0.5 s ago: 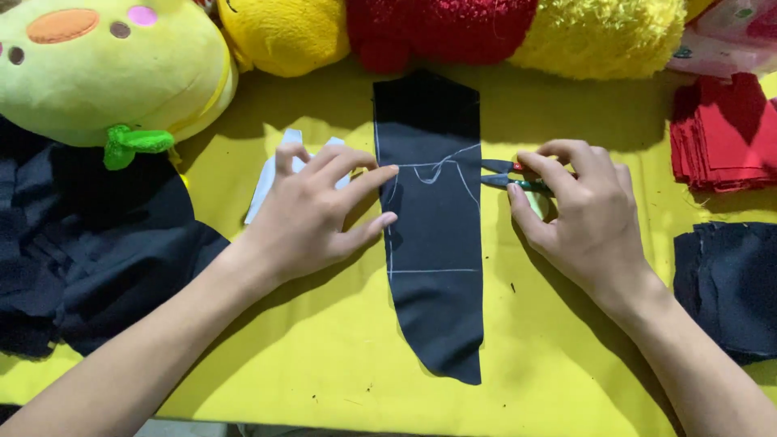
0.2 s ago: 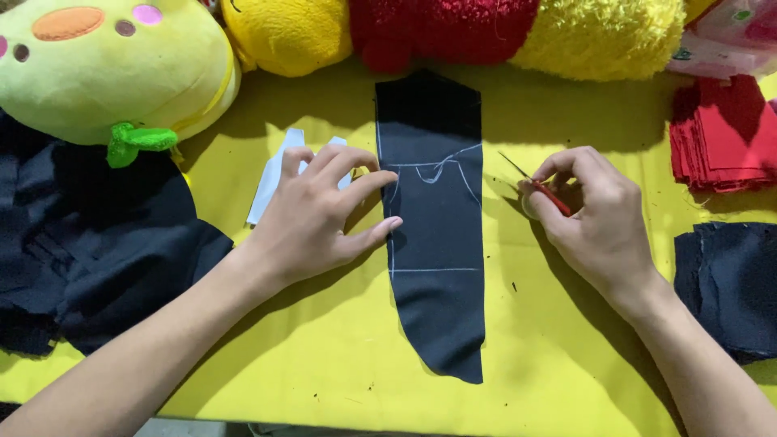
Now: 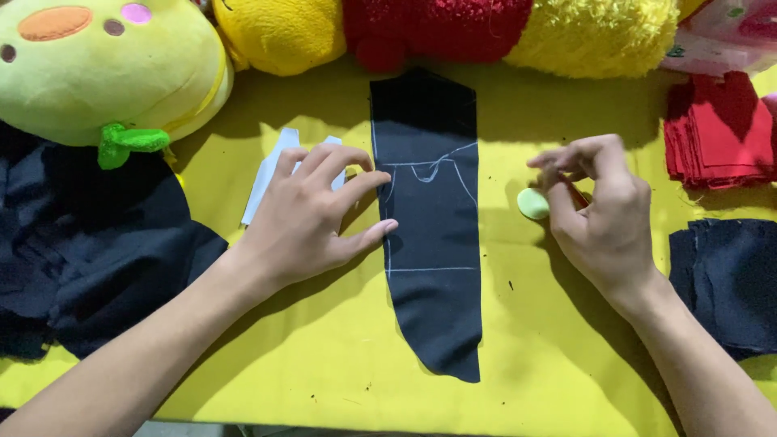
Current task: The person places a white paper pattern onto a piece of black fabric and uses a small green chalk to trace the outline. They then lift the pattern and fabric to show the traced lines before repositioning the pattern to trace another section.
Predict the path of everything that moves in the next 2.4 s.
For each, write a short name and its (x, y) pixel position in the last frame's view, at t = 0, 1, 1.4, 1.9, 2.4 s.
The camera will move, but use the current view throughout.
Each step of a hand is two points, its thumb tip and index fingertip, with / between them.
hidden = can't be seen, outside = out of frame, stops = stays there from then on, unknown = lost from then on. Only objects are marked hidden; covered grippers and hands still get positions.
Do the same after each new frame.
black fabric piece with chalk outline: (429, 218) (432, 229) (471, 245) (504, 342) (418, 242)
red and green thread snips: (573, 192) (501, 238) (570, 224) (565, 276) (559, 205)
left hand: (394, 226)/(384, 180) (401, 242)/(416, 219) (381, 208)/(393, 202) (432, 374)/(480, 257) (406, 253)/(384, 246)
right hand: (552, 171)/(560, 165) (495, 247)/(488, 218) (557, 220)/(551, 239) (568, 285)/(552, 299) (555, 165)/(511, 154)

